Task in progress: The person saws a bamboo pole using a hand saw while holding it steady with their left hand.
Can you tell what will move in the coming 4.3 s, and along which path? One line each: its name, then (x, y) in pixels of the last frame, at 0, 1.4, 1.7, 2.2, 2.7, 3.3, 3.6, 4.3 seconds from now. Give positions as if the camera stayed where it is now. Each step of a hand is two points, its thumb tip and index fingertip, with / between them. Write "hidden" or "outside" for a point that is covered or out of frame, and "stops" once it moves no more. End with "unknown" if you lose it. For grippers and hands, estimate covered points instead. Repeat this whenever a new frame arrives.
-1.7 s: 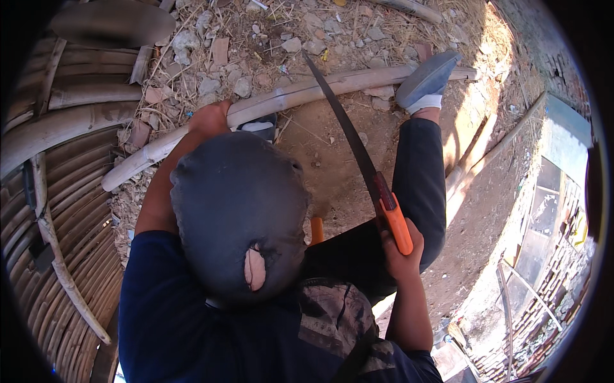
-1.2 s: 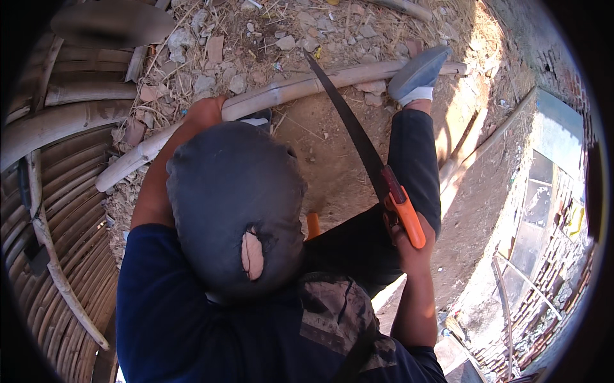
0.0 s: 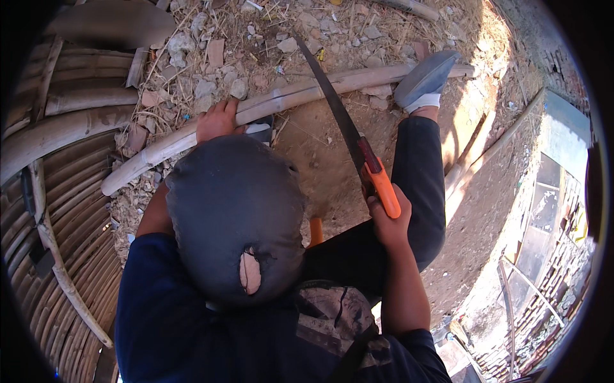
left hand: (242, 129)/(236, 100) (236, 125)/(234, 105) (238, 124)/(235, 102) (248, 132)/(237, 104) (248, 131)/(236, 104) (245, 119)/(228, 98) (223, 122)/(218, 113) (221, 122)/(216, 106)
right hand: (371, 199)/(372, 193) (379, 210)/(377, 202) (378, 209)/(378, 202) (379, 211)/(379, 201) (386, 203)/(388, 196) (385, 189)/(391, 190) (369, 195)/(376, 198) (397, 234)/(404, 224)

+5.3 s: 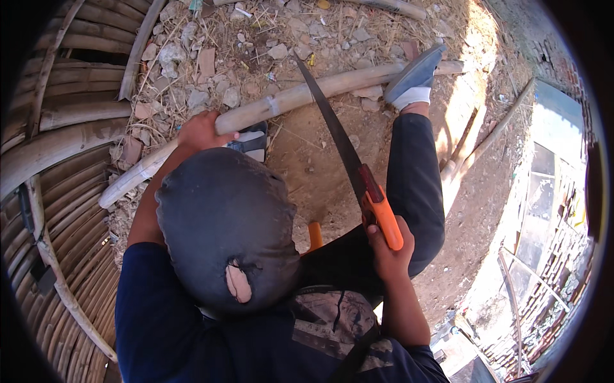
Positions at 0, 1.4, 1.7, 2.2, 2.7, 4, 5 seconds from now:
hand saw with orange handle: (352, 163) (353, 172) (351, 168) (352, 178) (334, 140) (353, 178) (350, 172)
left hand: (237, 137)/(219, 118) (239, 120)/(218, 118) (237, 124)/(217, 120) (240, 123)/(220, 120) (241, 125)/(221, 123) (240, 124)/(220, 121) (239, 121)/(220, 118)
right hand: (370, 227)/(375, 221) (374, 238)/(378, 234) (370, 234)/(374, 232) (373, 244)/(374, 234) (351, 200)/(352, 191) (369, 247)/(374, 243) (373, 236)/(381, 238)

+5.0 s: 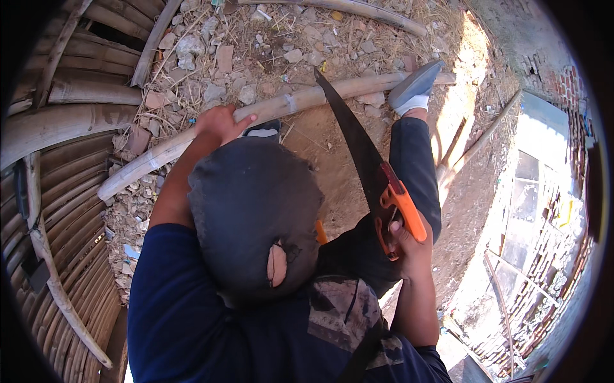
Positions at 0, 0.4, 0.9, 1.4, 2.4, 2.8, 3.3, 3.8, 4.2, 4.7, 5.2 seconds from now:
hand saw with orange handle: (370, 166) (366, 165) (365, 171) (370, 171) (362, 167) (358, 158) (371, 175) (366, 171) (362, 161) (361, 159) (357, 157)
left hand: (255, 117)/(233, 113) (256, 125)/(237, 114) (237, 123)/(231, 110) (248, 132)/(228, 110) (248, 133)/(232, 113) (244, 133)/(228, 112) (248, 131)/(228, 112) (246, 132)/(229, 109) (238, 129)/(230, 113) (242, 128)/(233, 113) (239, 123)/(231, 112)
right hand: (392, 220)/(397, 223) (383, 226)/(390, 227) (382, 239)/(389, 240) (387, 235)/(389, 230) (379, 232)/(377, 222) (380, 225)/(375, 215) (392, 236)/(392, 232) (382, 235)/(382, 228) (378, 222)/(378, 215) (372, 223)/(377, 218) (365, 217)/(370, 219)

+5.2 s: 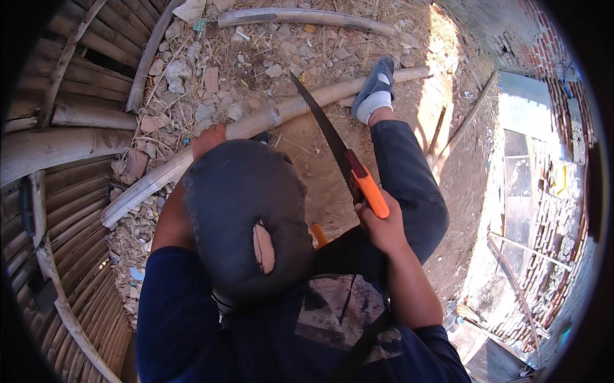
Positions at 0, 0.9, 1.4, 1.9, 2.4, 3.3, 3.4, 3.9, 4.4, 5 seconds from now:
hand saw with orange handle: (341, 152) (374, 139) (398, 139) (418, 152) (425, 175) (427, 168) (430, 168) (428, 168) (427, 174) (405, 144)
long bamboo pole: (272, 115) (272, 121) (278, 129) (286, 124) (289, 113) (285, 94) (288, 89) (291, 68) (299, 70) (325, 73)
left hand: (230, 140)/(220, 131) (239, 152)/(225, 130) (244, 158)/(233, 133) (250, 146)/(235, 121) (249, 139)/(232, 118) (294, 107)/(284, 87) (298, 101)/(287, 82) (297, 80)/(289, 63) (283, 80)/(277, 58) (274, 85)/(272, 62)
right hand: (357, 207)/(362, 207) (409, 209)/(412, 202) (424, 198)/(425, 193) (442, 213)/(439, 213) (442, 245)/(442, 239) (448, 236)/(445, 231) (451, 233)/(447, 230) (449, 230)/(445, 228) (445, 233)/(441, 232) (418, 196)/(418, 198)

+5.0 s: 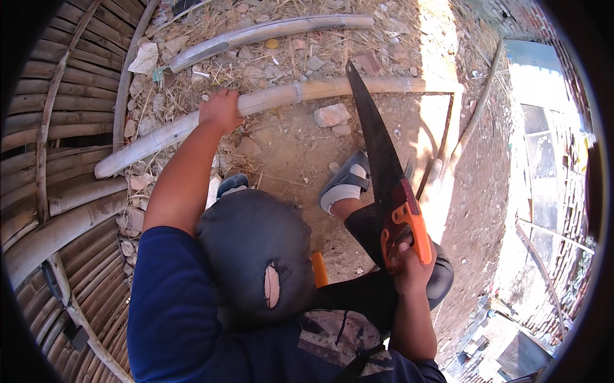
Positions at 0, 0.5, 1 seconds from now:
hand saw with orange handle: (388, 176) (408, 184) (409, 198)
long bamboo pole: (295, 93) (297, 109) (284, 128)
left hand: (241, 122)/(234, 96) (241, 149)/(231, 129) (242, 179)/(229, 157)
right hand: (403, 243)/(405, 243) (417, 256)/(419, 254) (414, 271)/(416, 269)

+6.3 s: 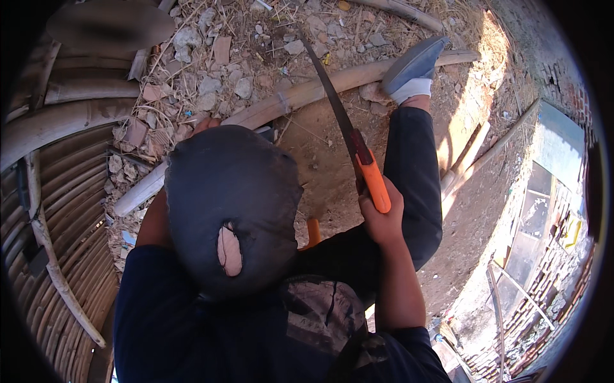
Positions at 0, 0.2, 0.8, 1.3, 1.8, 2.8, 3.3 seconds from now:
hand saw with orange handle: (348, 131) (352, 135) (355, 145) (355, 163) (365, 167) (367, 147) (365, 146)
long bamboo pole: hidden (284, 103) (276, 102) (271, 125) (307, 112) (304, 103) (304, 103)
right hand: (366, 202)/(366, 191) (364, 198)/(363, 185) (377, 209)/(377, 204) (371, 236)/(375, 234) (377, 238)/(381, 237) (373, 209)/(372, 201) (371, 216)/(374, 211)

